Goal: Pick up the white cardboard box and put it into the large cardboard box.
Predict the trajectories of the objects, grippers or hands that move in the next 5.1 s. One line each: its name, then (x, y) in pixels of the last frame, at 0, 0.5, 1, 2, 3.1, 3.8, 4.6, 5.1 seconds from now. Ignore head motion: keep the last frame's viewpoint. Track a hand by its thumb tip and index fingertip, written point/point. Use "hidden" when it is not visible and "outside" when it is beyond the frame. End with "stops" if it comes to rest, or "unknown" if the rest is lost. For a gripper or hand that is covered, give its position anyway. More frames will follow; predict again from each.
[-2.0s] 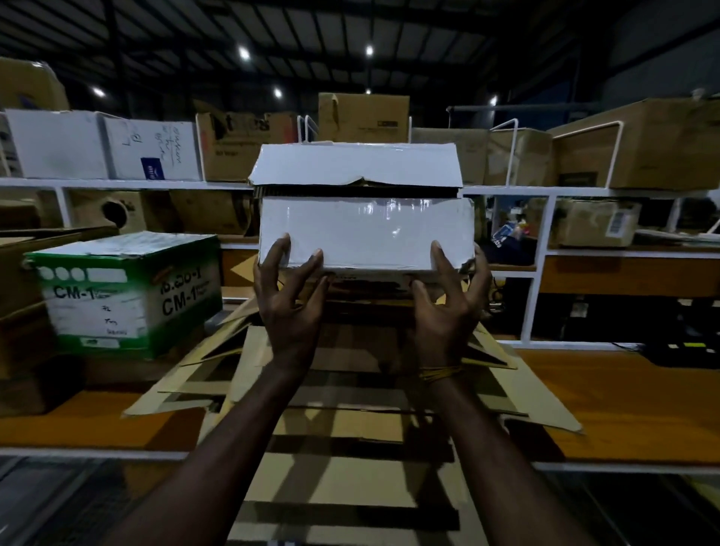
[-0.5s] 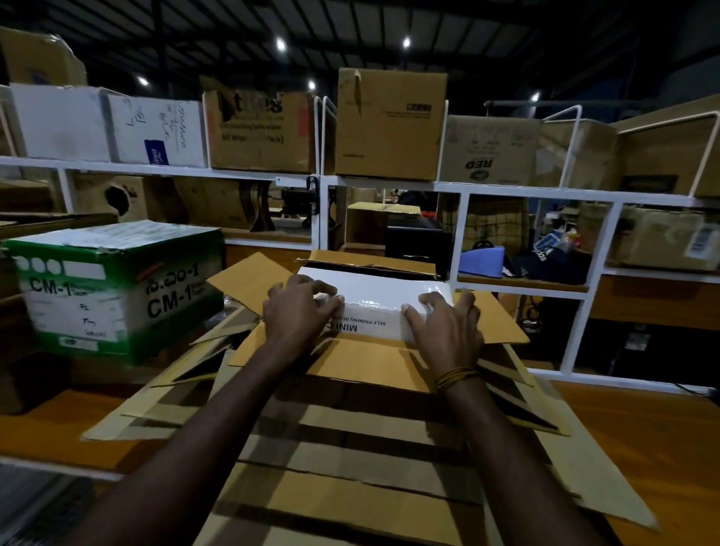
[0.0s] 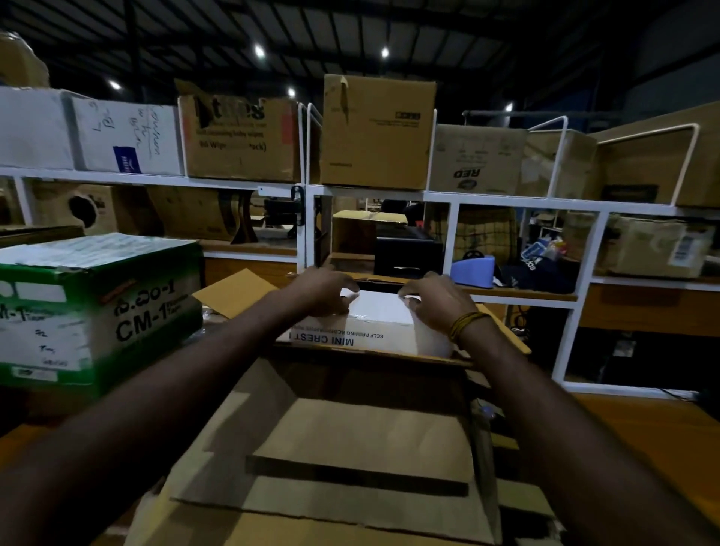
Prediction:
left hand: (347, 301)/(357, 287) (347, 292)/(355, 259) (347, 298)/(341, 279) (354, 303)/(361, 281) (356, 355)/(363, 327) (353, 368)/(361, 319) (353, 314)/(357, 269) (351, 310)/(351, 276)
right hand: (408, 295)/(400, 289) (388, 293)/(391, 261) (384, 297)/(396, 285) (371, 317)/(373, 290) (379, 341)/(373, 340) (370, 349)/(377, 325) (382, 287)/(384, 269) (390, 307)/(394, 287)

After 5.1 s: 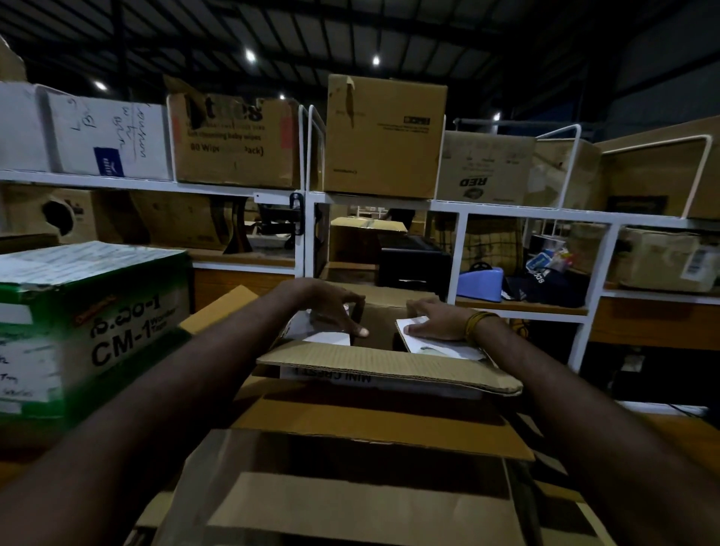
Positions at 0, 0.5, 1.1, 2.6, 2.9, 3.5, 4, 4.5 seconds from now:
left hand: (362, 333)/(359, 294) (360, 343)/(363, 299) (377, 331)/(387, 297) (459, 355)/(494, 317) (467, 362)/(486, 340) (466, 357)/(481, 335) (416, 342)/(417, 310) (342, 344)/(342, 315)
right hand: (405, 329)/(408, 306) (404, 336)/(409, 304) (400, 338)/(414, 298) (482, 349)/(517, 339) (475, 358)/(508, 363) (482, 351)/(490, 364) (459, 355)/(439, 318) (358, 350)/(355, 345)

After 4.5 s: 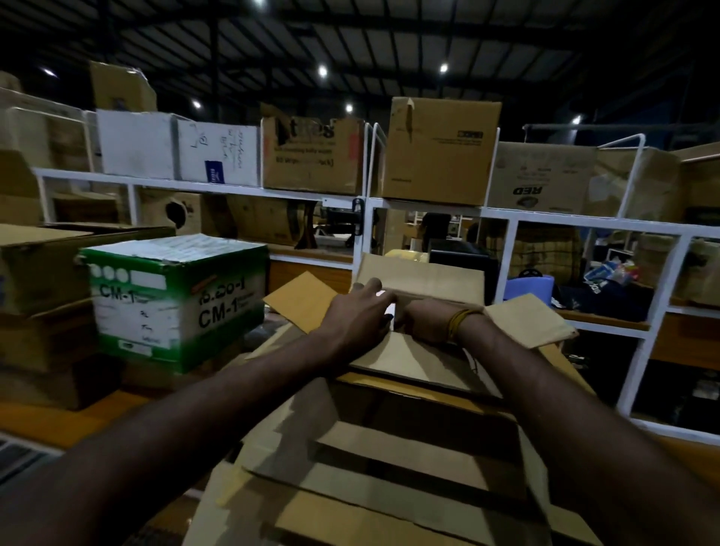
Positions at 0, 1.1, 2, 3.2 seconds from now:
white cardboard box: (416, 325) (406, 321) (411, 320) (400, 327)
left hand: (389, 317)/(390, 295) (351, 307)/(332, 303) (352, 306)/(342, 294) (394, 338)/(395, 311)
right hand: (401, 324)/(399, 322) (347, 320)/(335, 293) (351, 316)/(345, 288) (421, 332)/(429, 314)

